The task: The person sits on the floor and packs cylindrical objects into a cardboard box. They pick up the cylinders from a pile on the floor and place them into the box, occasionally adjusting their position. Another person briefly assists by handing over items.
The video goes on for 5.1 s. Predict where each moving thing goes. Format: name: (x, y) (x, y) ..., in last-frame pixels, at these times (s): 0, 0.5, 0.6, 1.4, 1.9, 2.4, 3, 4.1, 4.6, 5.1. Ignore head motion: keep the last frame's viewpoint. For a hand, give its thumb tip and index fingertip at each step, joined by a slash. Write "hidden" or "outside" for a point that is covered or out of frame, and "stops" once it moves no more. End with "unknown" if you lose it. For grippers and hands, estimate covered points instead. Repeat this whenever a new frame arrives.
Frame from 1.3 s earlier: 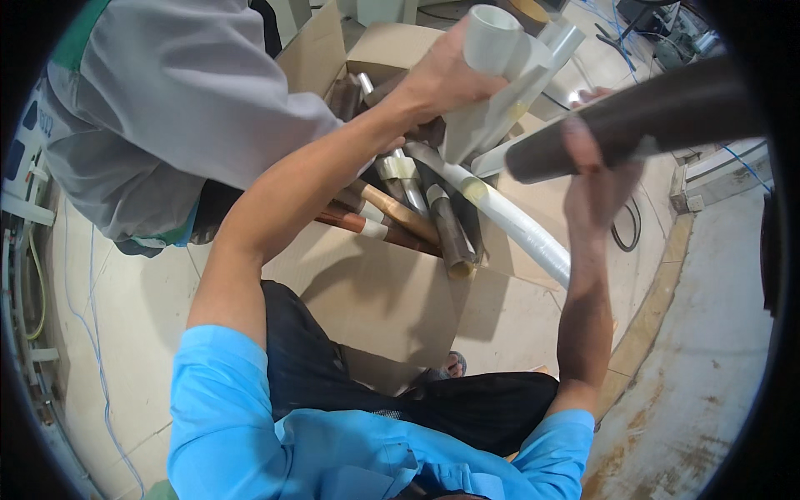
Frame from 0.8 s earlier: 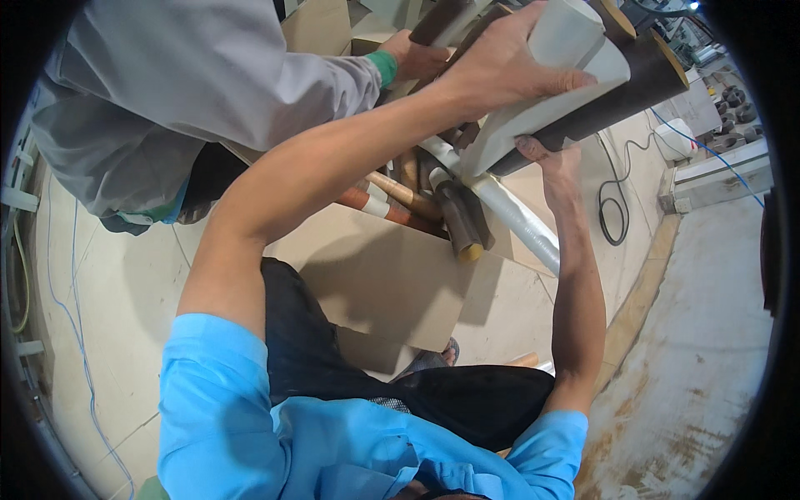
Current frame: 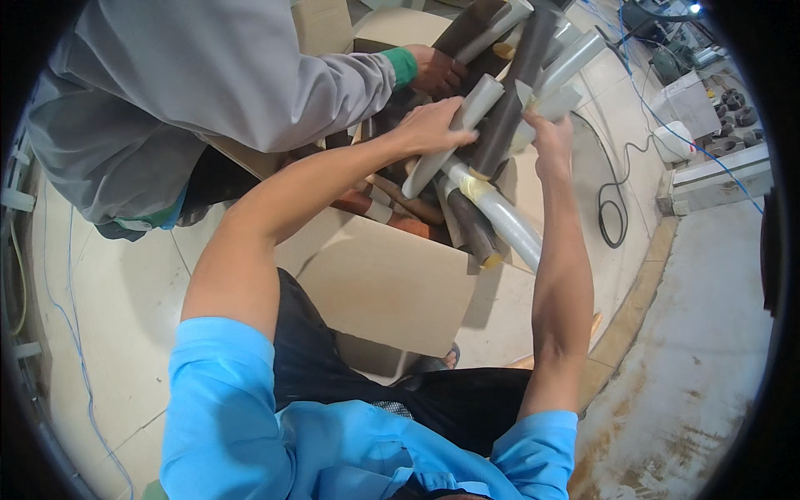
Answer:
short white roll: (452, 135) (506, 211) (513, 232) (487, 106) (456, 132) (425, 112) (441, 129) (441, 129) hidden hidden
long white roll with tape: (490, 207) (509, 228) (517, 242) (553, 87) (557, 91) (600, 106) (583, 123) (543, 89) (537, 74) (547, 46)
translucent white roll: (540, 119) (537, 125) (532, 142) (507, 147) (498, 140) (498, 140) (498, 140) (498, 140) (498, 140) (486, 143)
brown roll with yellow core: (471, 225) (471, 225) (471, 225) (471, 225) (471, 225) (471, 225) (476, 224) (465, 200) (496, 107) (488, 80)
left hand: (477, 134)/(468, 103) (483, 222)/(511, 200) (491, 238)/(519, 223) (517, 117)/(510, 87) (487, 137)/(483, 97) (436, 130)/(417, 95) (438, 214)/(464, 208) (443, 229)/(462, 216) (499, 128)/(498, 84) (509, 108)/(487, 77)
right hand: (521, 104)/(545, 97) (539, 117)/(541, 108) (537, 144)/(536, 126) (501, 124)/(554, 92) (497, 104)/(528, 101) (622, 90)/(616, 82) (574, 86)/(578, 85) (536, 94)/(535, 93) (530, 88)/(516, 85) (479, 160)/(486, 153)

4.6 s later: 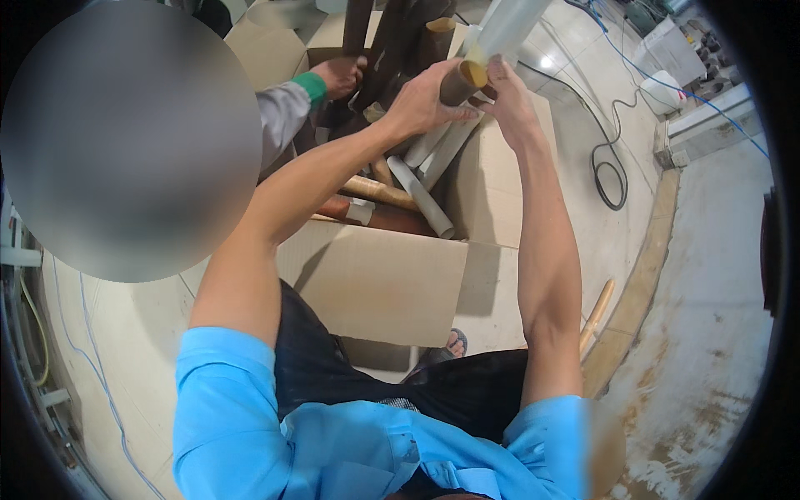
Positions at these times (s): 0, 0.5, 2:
long white roll with tape: (490, 47) (493, 13) (493, 13)
translucent white roll: (450, 144) (457, 129) (441, 154)
brown roll with yellow core: (448, 95) (451, 75) (441, 86)
left hand: (470, 110)/(461, 63) (478, 86)/(450, 57) (387, 202)/(393, 195)
right hand: (494, 61)/(481, 60) (456, 146)/(464, 137) (426, 100)/(477, 72)

